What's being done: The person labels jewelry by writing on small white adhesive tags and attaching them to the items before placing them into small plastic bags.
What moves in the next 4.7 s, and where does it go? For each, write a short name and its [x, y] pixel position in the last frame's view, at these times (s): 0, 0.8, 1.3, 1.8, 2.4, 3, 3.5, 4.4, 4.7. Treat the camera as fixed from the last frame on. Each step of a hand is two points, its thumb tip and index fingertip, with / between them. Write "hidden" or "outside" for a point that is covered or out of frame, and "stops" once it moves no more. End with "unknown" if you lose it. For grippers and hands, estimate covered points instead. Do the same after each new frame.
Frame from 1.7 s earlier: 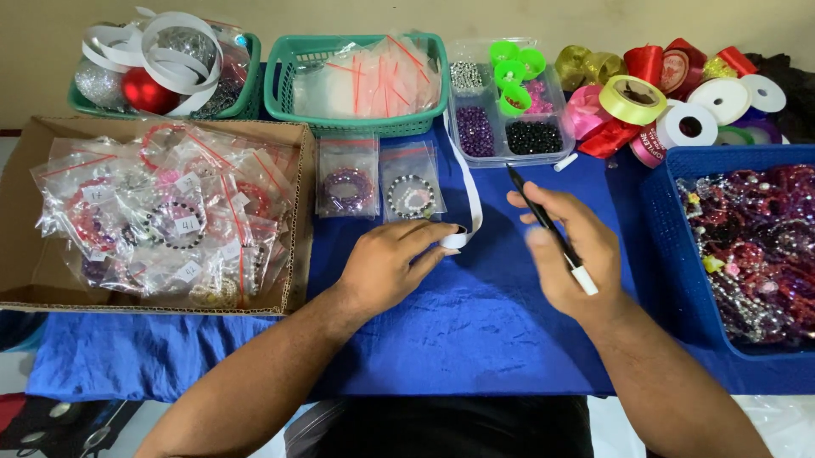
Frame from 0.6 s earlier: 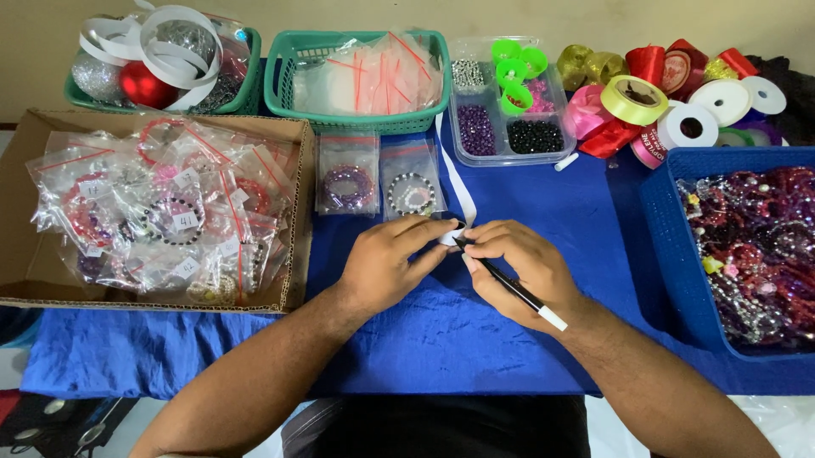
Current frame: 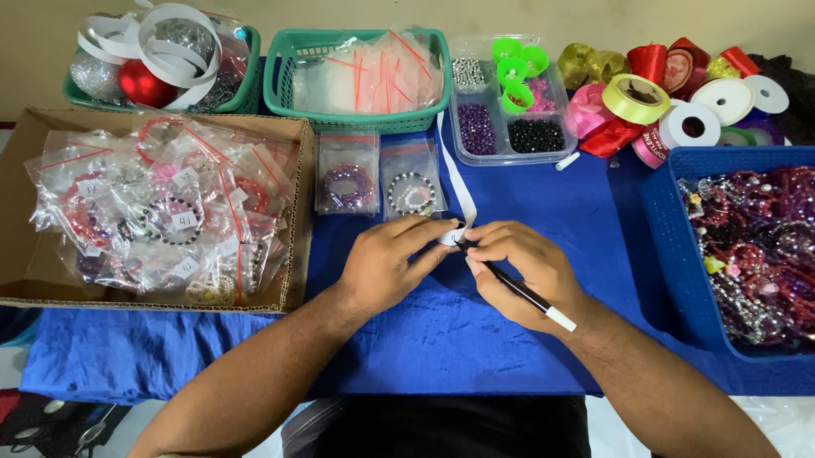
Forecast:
black marker with white end: [517, 288] [515, 280] [518, 282] [547, 232] [555, 194] stops
right hand: [474, 267]/[477, 257] [476, 259]/[478, 248] [477, 261]/[481, 251] [519, 206]/[524, 190] [566, 200]/[570, 167] [457, 241]/[465, 214] [460, 239]/[470, 218] [463, 236]/[476, 225] [466, 242]/[477, 232]

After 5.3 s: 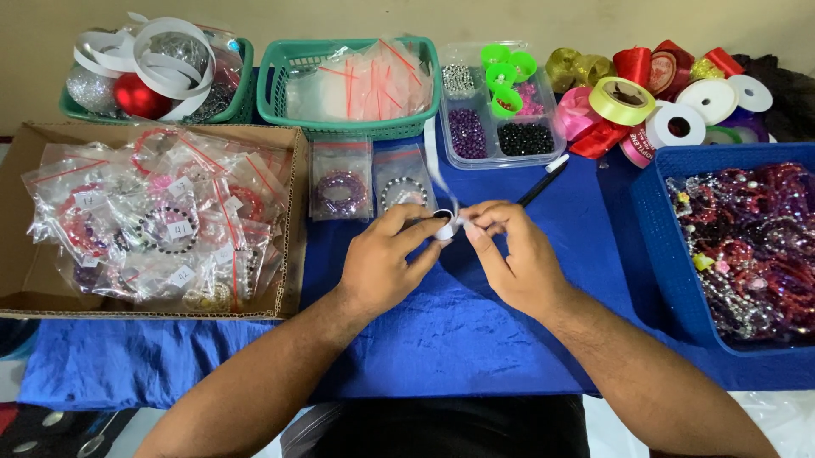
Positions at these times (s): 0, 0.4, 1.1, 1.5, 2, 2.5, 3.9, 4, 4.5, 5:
roll of white adhesive labels: [443, 225] [449, 228] [466, 220] stops
zip bag with black and white bead bracelet: [404, 183] [404, 183] [403, 186] [424, 210] [446, 237] [447, 245] [411, 231] [325, 213] [176, 257] [193, 281]
small white numbered label: [462, 221] [469, 196] [484, 193] [475, 193] [460, 239] [452, 245] [403, 231] [313, 210] hidden hidden
left hand: [440, 246]/[443, 222] [441, 248]/[452, 231] [421, 229]/[419, 202] [408, 209]/[409, 204] [431, 226]/[432, 217] [434, 235]/[435, 219] [389, 228]/[383, 194] [301, 209]/[291, 184] [183, 249]/[152, 226] [397, 249]/[388, 227]
right hand: [469, 235]/[478, 222] [465, 230]/[483, 206] [474, 210]/[484, 186] [476, 206]/[492, 195] [469, 243]/[478, 234] [461, 251]/[469, 241] [503, 219]/[513, 203] [516, 214]/[528, 197] [514, 205]/[527, 190] [545, 196]/[566, 183]

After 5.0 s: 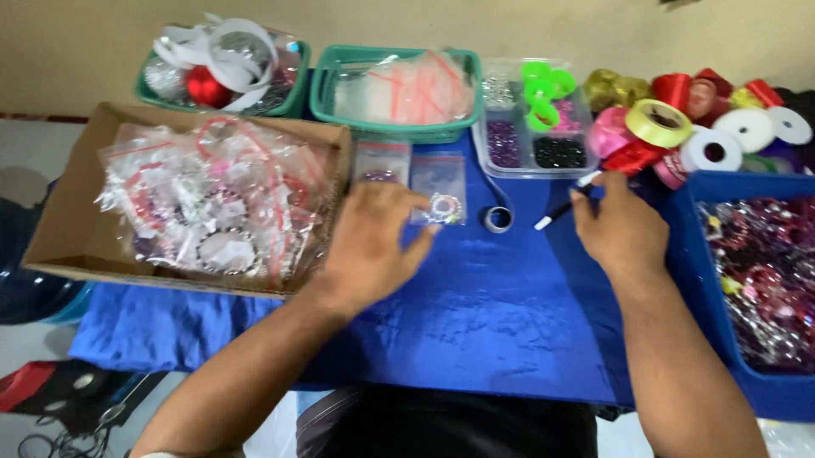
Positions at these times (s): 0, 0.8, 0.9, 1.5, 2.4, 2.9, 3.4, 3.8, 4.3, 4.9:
black marker with white end: [564, 207] [525, 204] [524, 207] [535, 221] [568, 200] [583, 269] [559, 269] stops
left hand: [432, 230]/[426, 207] [493, 229]/[483, 218] [491, 233]/[482, 223] [481, 240]/[488, 215] stops
right hand: [579, 195]/[601, 183] [520, 235]/[511, 210] [511, 244]/[502, 214] [513, 244]/[518, 220] [553, 219]/[555, 186] [530, 245]/[524, 225] [509, 252]/[516, 239] stops

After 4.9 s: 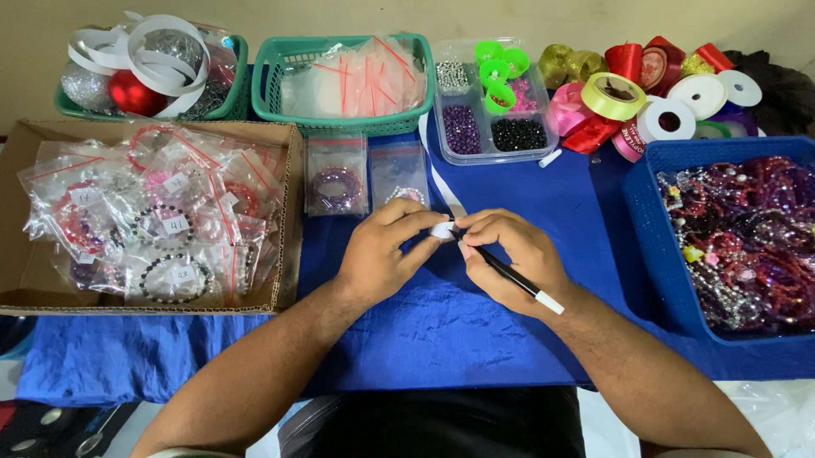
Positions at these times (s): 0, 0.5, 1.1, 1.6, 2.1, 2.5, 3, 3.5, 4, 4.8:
black marker with white end: [507, 271] [510, 271] [511, 270] [514, 269] [517, 273] [557, 204] [546, 178] stops
right hand: [465, 256]/[471, 243] [468, 253]/[475, 244] [469, 247]/[474, 237] [472, 249]/[478, 238] [471, 250]/[479, 240] [548, 186]/[553, 171] [553, 184]/[566, 164] [447, 235]/[453, 207] [452, 232]/[457, 213] [455, 230]/[465, 220]

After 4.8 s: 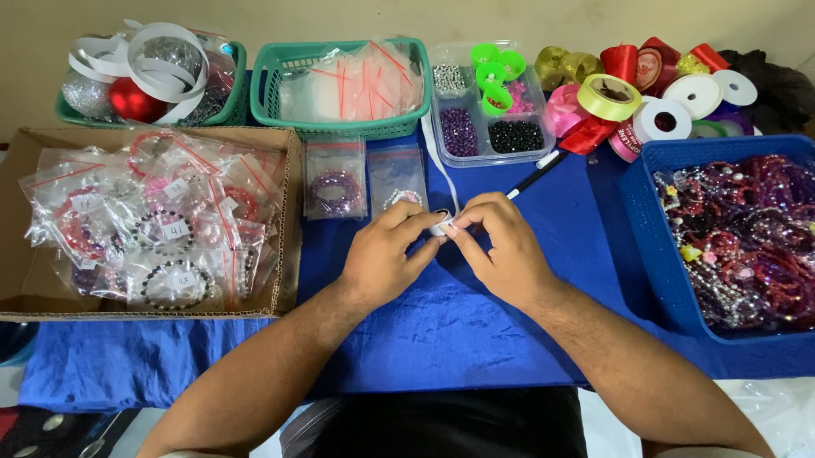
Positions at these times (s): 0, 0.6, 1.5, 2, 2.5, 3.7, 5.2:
zip bag with small pastel bead bracelet: [396, 179] [396, 179] [394, 181] [428, 214] [433, 238] [438, 239] hidden
small white numbered label: hidden [459, 217] [478, 189] [471, 208] [449, 237] [448, 238] hidden
left hand: [440, 241]/[442, 215] [436, 232]/[438, 212] [407, 215]/[407, 201] [403, 198]/[415, 199] [429, 224]/[422, 222] [426, 222]/[431, 214] [194, 192]/[147, 171]
right hand: [453, 232]/[463, 222] [463, 226]/[472, 216] [484, 212]/[491, 195] [483, 217]/[488, 211] [461, 241]/[467, 235] [460, 233]/[467, 208] [500, 199]/[513, 181]

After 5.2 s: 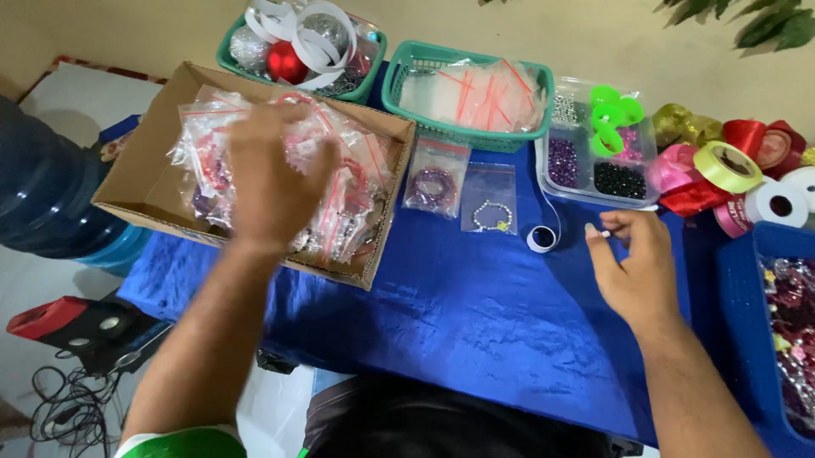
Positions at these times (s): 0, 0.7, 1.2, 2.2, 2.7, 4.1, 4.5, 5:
black marker with white end: [614, 230] [616, 249] [598, 221] [586, 234] [584, 232] [618, 295] [608, 312] [594, 312]
left hand: [329, 148]/[301, 119] [530, 253]/[550, 231] [528, 252]/[530, 239] [538, 274]/[541, 241] [531, 259]/[543, 235] stops
right hand: [592, 231]/[610, 217] [603, 231]/[616, 244] [591, 245]/[587, 216] [556, 268]/[566, 240] [557, 263]/[566, 240] [582, 268]/[590, 251] [566, 276]/[575, 266] [560, 283]/[570, 268]

